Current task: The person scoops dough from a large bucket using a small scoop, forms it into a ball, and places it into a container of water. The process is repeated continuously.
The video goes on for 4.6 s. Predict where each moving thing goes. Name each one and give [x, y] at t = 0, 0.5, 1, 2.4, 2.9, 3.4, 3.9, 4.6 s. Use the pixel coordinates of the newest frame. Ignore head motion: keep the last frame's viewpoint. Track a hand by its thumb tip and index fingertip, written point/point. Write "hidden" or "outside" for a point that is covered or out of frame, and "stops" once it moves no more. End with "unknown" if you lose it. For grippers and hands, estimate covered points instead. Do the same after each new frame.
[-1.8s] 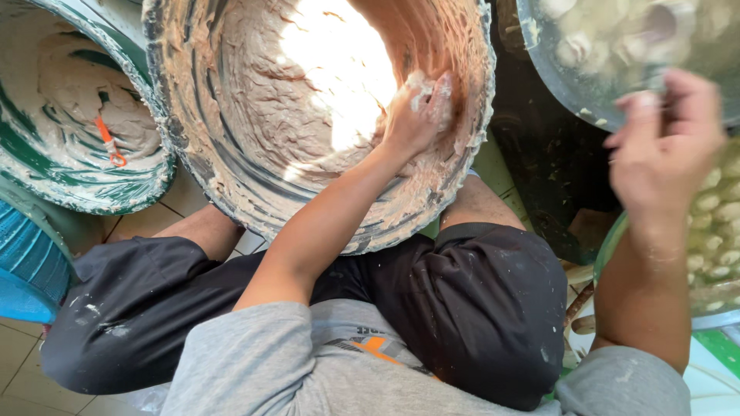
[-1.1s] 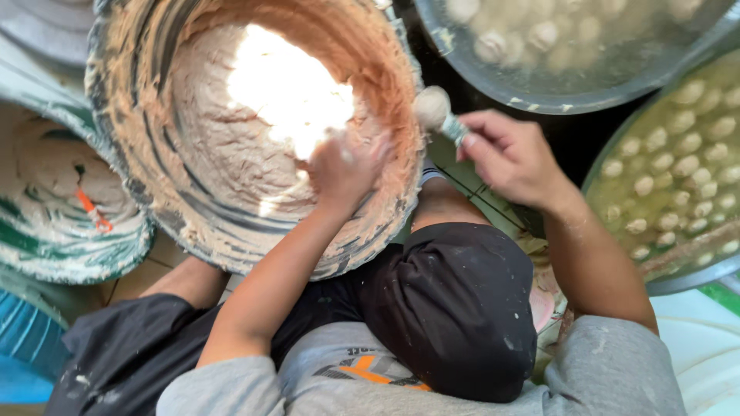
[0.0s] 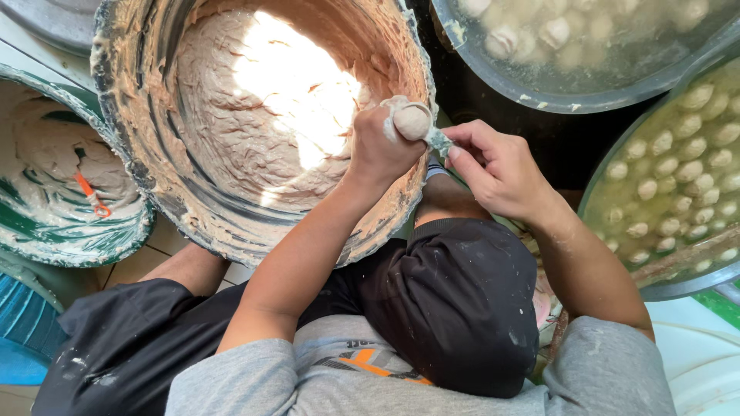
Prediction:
small scoop with wrapped handle: [430, 133] outside [428, 124] outside [437, 104] [485, 70] [451, 97] outside
dough ball: hidden hidden hidden hidden [398, 123] [473, 48] hidden hidden
left hand: [426, 126]/[415, 116] [402, 110]/[387, 125] [427, 113]/[415, 103] [397, 127]/[384, 128] [417, 116]/[401, 115] [399, 120]/[386, 124] [416, 116]/[401, 119] [400, 142]/[367, 134]
right hand: [455, 150]/[443, 134] [619, 5]/outside [451, 141]/[441, 123] [532, 22]/[531, 13] [469, 125]/[468, 105] [498, 99]/[496, 85] [481, 120]/[482, 104] outside

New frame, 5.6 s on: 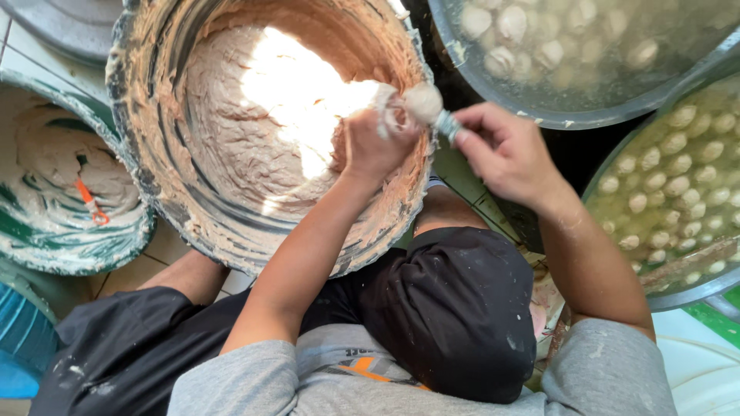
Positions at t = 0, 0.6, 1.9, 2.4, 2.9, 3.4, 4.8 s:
small scoop with wrapped handle: [439, 118] [550, 21] [489, 99] [435, 149] [629, 34] [465, 117] [436, 152]
left hand: [413, 115]/[405, 110] [413, 111]/[402, 115] [413, 114]/[402, 118] [405, 127]/[391, 133] [403, 128]/[385, 129] [427, 126]/[410, 126] [424, 140]/[413, 127]
right hand: [466, 130]/[459, 117] [542, 66]/[551, 52] [510, 130]/[511, 117] [457, 164]/[445, 148] [622, 62]/[641, 45] [492, 146]/[495, 126] [455, 168]/[443, 150]

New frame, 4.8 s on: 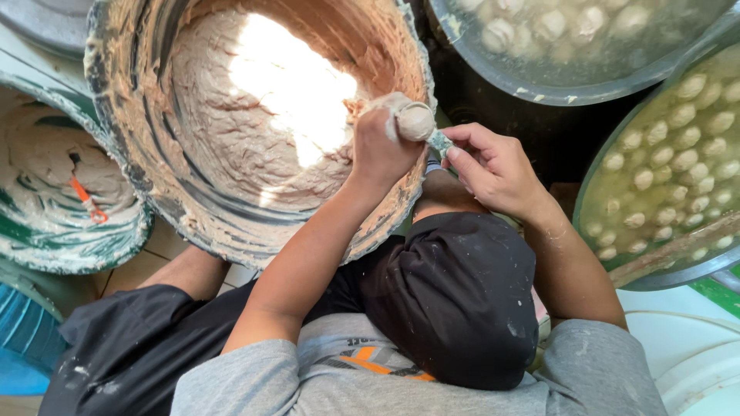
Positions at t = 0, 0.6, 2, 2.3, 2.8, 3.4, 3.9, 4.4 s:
small scoop with wrapped handle: [431, 135] [554, 39] [496, 37] [437, 95] [453, 55] [435, 74] [419, 91] outside
dough ball: hidden hidden hidden [394, 112] [438, 32] hidden hidden hidden
left hand: [419, 123]/[406, 110] [402, 115]/[391, 119] [409, 102]/[396, 115] [415, 104]/[401, 105] [388, 90]/[372, 82] [404, 88]/[396, 90] [412, 86]/[395, 80] [396, 92]/[386, 95]
right hand: [451, 150]/[439, 132] [545, 83]/[550, 66] [508, 74]/[519, 66] [461, 124]/[465, 106] [474, 74]/[473, 59] outside [445, 101]/[442, 87] outside

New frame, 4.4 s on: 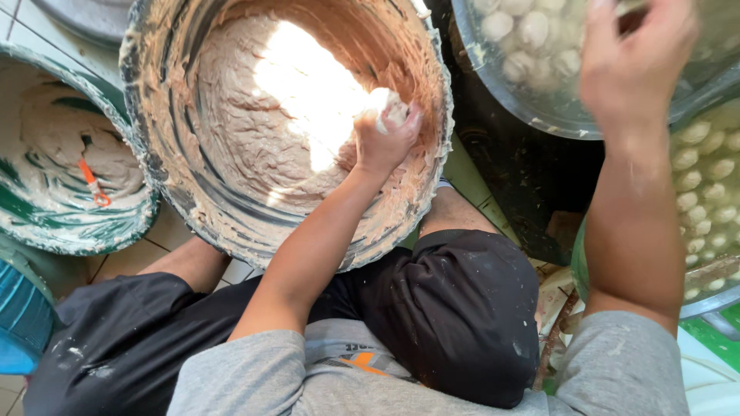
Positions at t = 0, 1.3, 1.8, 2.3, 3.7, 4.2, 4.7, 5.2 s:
small scoop with wrapped handle: [624, 7] [481, 65] [461, 106] hidden hidden [433, 142] hidden hidden
dough ball: hidden [404, 122] [448, 89] hidden hidden hidden hidden hidden
left hand: [415, 111]/[404, 113] [427, 113]/[414, 120] [421, 114]/[401, 122] [425, 116]/[419, 126] [412, 134]/[399, 120] [433, 134]/[422, 124] [403, 130]/[388, 142] [429, 109]/[417, 124]
right hand: [587, 20]/[589, 21] [510, 94]/[512, 82] [484, 126]/[480, 116] [602, 62]/[611, 52] [594, 103]/[596, 94] [448, 158]/[445, 140] unknown

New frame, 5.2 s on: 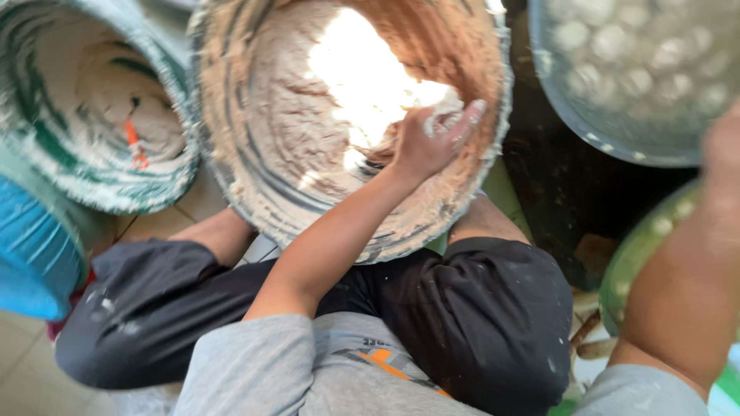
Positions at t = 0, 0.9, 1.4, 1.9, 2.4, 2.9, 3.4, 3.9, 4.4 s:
small scoop with wrapped handle: hidden [717, 53] [502, 127] [668, 70] [524, 124] [651, 80] [561, 124] [480, 164] outside
dough ball: hidden hidden [473, 125] [681, 34] hidden hidden hidden hidden hidden
left hand: [478, 111]/[461, 125] [458, 114]/[440, 117] [494, 126]/[479, 119] [461, 115]/[439, 118] [489, 126]/[474, 123] [466, 92]/[456, 52] [465, 136]/[456, 134] [471, 154]/[463, 133] [445, 144]/[411, 133]

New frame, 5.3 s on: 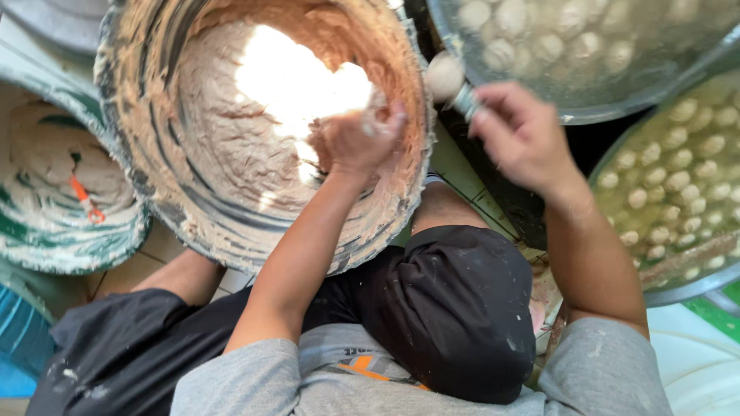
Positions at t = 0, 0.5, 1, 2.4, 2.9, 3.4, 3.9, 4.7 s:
small scoop with wrapped handle: [458, 95] [588, 40] [429, 128] [609, 17] [422, 126] outside [464, 66] hidden
left hand: [402, 110]/[389, 105] [401, 109]/[389, 120] [409, 115]/[396, 104] [388, 136]/[386, 134] [412, 125]/[397, 124] [384, 106]/[370, 120] [406, 107]/[391, 108] [387, 114]/[381, 120]
right hand: [487, 107]/[480, 92] [580, 55]/[576, 52] [453, 141]/[444, 128] [606, 45]/[611, 25] [450, 148]/[447, 128] [562, 28]/[561, 20] [499, 94]/[499, 79] unknown

